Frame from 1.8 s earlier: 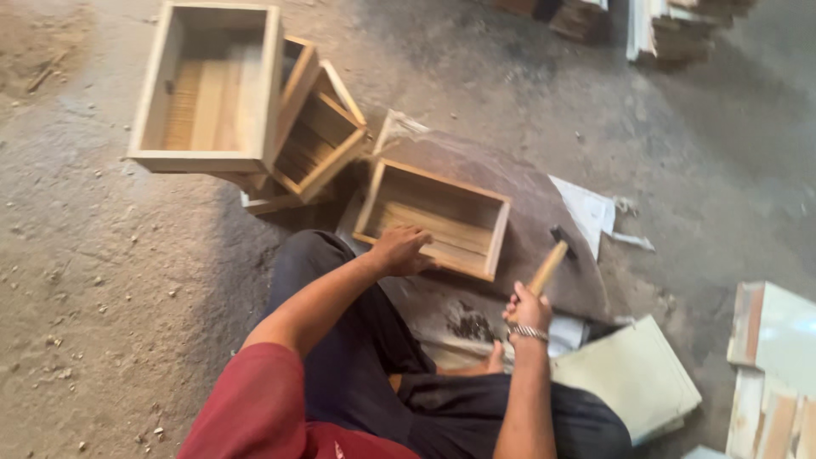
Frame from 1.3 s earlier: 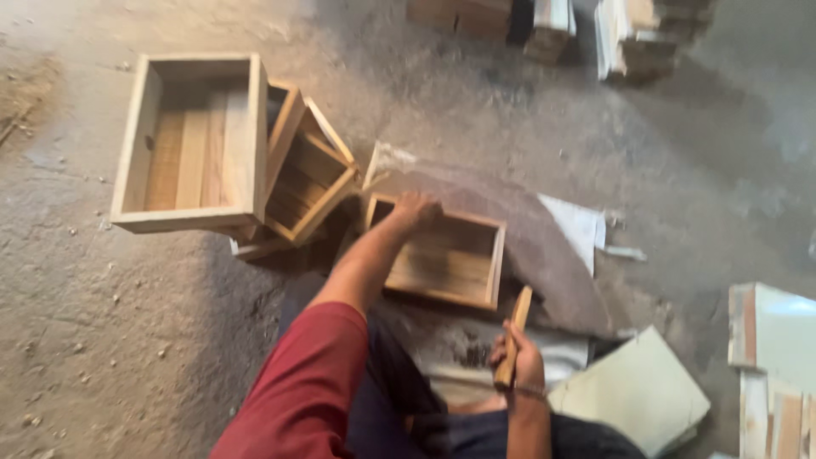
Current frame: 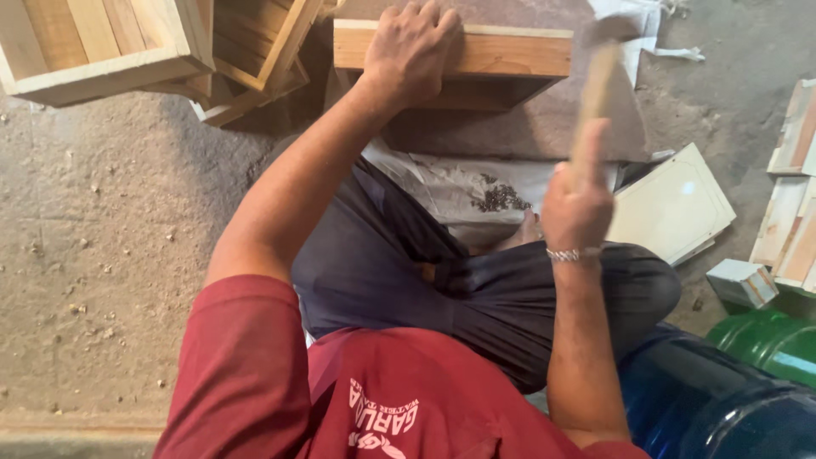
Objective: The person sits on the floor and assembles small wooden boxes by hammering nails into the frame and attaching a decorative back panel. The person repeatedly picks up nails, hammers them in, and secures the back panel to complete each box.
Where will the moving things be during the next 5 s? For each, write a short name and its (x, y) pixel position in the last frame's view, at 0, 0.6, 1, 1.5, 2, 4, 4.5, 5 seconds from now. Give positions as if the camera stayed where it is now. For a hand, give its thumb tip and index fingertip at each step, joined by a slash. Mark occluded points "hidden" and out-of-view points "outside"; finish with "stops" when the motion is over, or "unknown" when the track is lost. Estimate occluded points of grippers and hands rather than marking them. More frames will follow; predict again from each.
open wooden box: (453, 61) (470, 70) (458, 63) (495, 66) (479, 51) hidden (427, 103) (429, 113)
wooden-handled hammer: (594, 102) (615, 158) (464, 182) (430, 101) (514, 133) (650, 127) (591, 155) (565, 168)
left hand: (433, 59)/(447, 26) (421, 82)/outside (378, 77)/(359, 33) (411, 86)/(395, 48) (408, 73)/(392, 46) unknown
right hand: (563, 166)/(611, 117) (561, 214)/(615, 172) (441, 240)/(464, 181) (412, 172)/(413, 114) (452, 180)/(505, 133) (608, 160)/(683, 129) (575, 173)/(591, 168) (682, 222)/(711, 213)

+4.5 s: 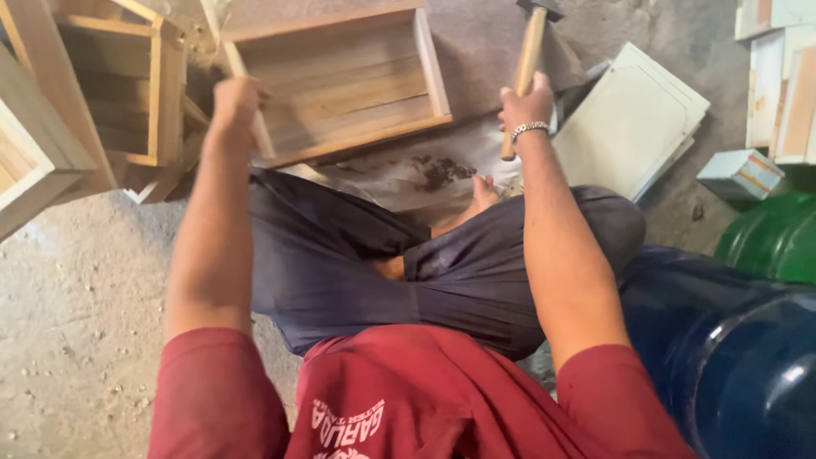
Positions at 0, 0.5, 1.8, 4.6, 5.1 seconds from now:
open wooden box: (338, 83) (327, 99) (307, 113) (330, 160) (327, 159)
wooden-handled hammer: (528, 61) (481, 92) stops
cream panel with decorative border: (627, 125) (627, 125) (658, 139) (341, 120) (357, 117)
left hand: (260, 88)/(264, 91) (263, 100)/(261, 101) (252, 105)/(227, 91) (208, 94)/(212, 107) unknown
right hand: (504, 90)/(522, 77) (627, 97)/(661, 73) (631, 163)/(643, 159) (413, 142)/(411, 106) (413, 140)/(415, 105)

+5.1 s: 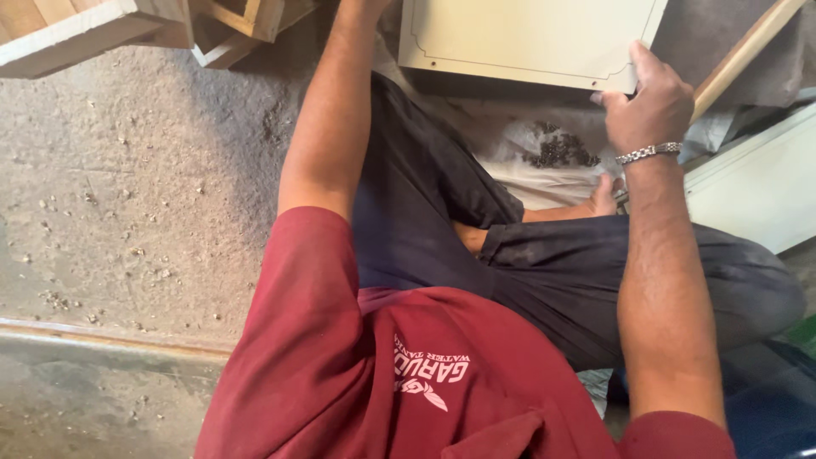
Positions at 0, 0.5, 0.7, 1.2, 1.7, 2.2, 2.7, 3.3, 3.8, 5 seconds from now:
wooden-handled hammer: (746, 51) (746, 51) (746, 51) (746, 51) (676, 63) (689, 64) (729, 41) (728, 34) outside outside
cream panel with decorative border: (529, 28) (526, 20) (519, 16) outside outside stops
right hand: (603, 91)/(635, 46) (600, 89)/(634, 41) (593, 89)/(641, 37) (591, 61)/(632, 27) (648, 41)/(654, 64) (659, 66)/(694, 65) (694, 44)/(695, 51) (680, 41)/(693, 48) (674, 48)/(758, 17) (604, 74)/(670, 11)

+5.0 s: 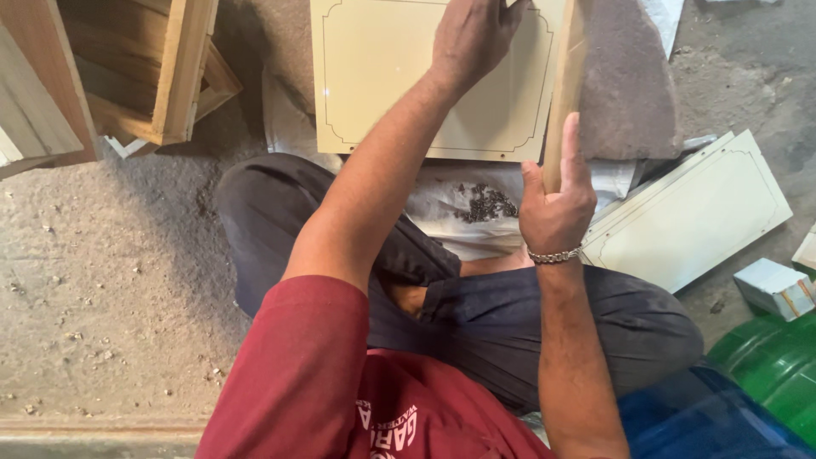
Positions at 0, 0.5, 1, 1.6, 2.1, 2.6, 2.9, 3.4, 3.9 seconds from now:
wooden-handled hammer: (567, 77) (551, 73) (691, 240) (541, 78) (622, 135) (590, 148) (588, 141) (581, 135) (584, 120)
right hand: (522, 163)/(572, 114) (522, 166)/(565, 113) (556, 168)/(623, 114) (534, 166)/(575, 117) (566, 189)/(631, 145) (557, 173)/(600, 133) (554, 169)/(594, 129) (549, 166)/(590, 125) (538, 169)/(603, 125)

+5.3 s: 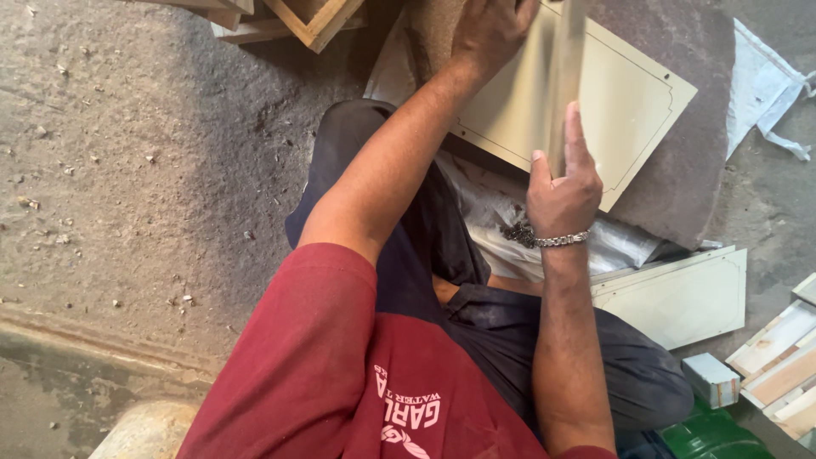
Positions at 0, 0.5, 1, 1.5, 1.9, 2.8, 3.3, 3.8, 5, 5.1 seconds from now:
open wooden box: (497, 166) (497, 166) (497, 166) (497, 166) (497, 166) (549, 190) (590, 209) (543, 157) (589, 175) (579, 173)
wooden-handled hammer: (566, 70) (582, 71) (582, 70) (605, 63) (573, 138) (520, 263) (693, 175) (587, 267) (565, 185) (606, 203)
cream panel with decorative border: (574, 102) (574, 102) (574, 102) (574, 102) (574, 102) (587, 100) (597, 99) (615, 105) (626, 102) (623, 103)
right hand: (537, 156)/(578, 101) (541, 150)/(586, 99) (543, 156)/(591, 105) (565, 146)/(611, 93) (516, 150)/(548, 98) (490, 297)/(522, 266) (641, 213)/(703, 185) (553, 286)/(599, 269) (524, 256)/(563, 227) (554, 263)/(605, 239)

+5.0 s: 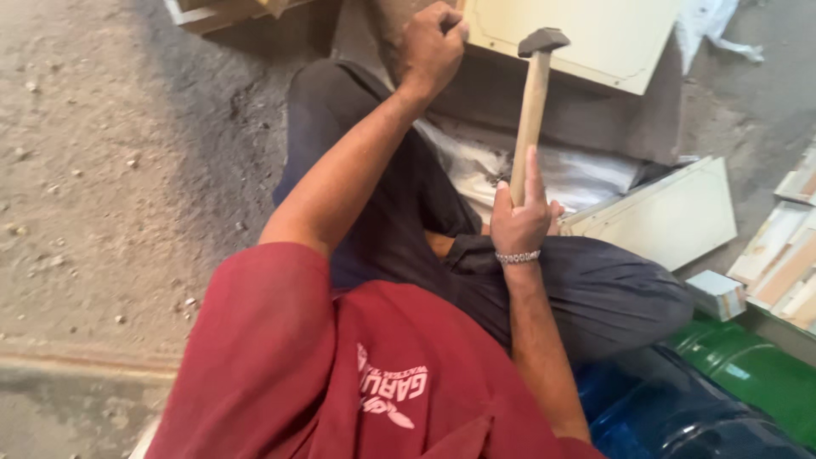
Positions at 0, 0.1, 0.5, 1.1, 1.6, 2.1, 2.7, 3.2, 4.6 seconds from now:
open wooden box: (548, 87) (539, 86) (561, 114) (597, 143) (597, 143) (597, 143) hidden hidden hidden
wooden-handled hammer: (532, 112) (573, 118) (646, 123) (646, 157) (646, 158) (645, 158) (642, 150) (721, 115) (684, 83)
cream panel with decorative border: (574, 26) (571, 27) (562, 34) (525, 53) stops
small dark nail: hidden hidden hidden hidden hidden (568, 105) (615, 13) hidden hidden
left hand: (464, 29)/(460, 27) (464, 27)/(459, 26) (474, 21)/outside (532, 167)/(537, 161) (527, 206)/(526, 200) (596, 99)/(599, 96) (636, 11)/(624, 12) (636, 21)/(641, 14) (636, 22)/(628, 14)
right hand: (509, 191)/(539, 153) (537, 189)/(581, 154) (615, 183)/(657, 148) (622, 185)/(637, 157) (621, 182)/(628, 162) (624, 176)/(624, 161) (631, 166)/(620, 158) (660, 163)/(711, 148) (643, 136)/(692, 97)

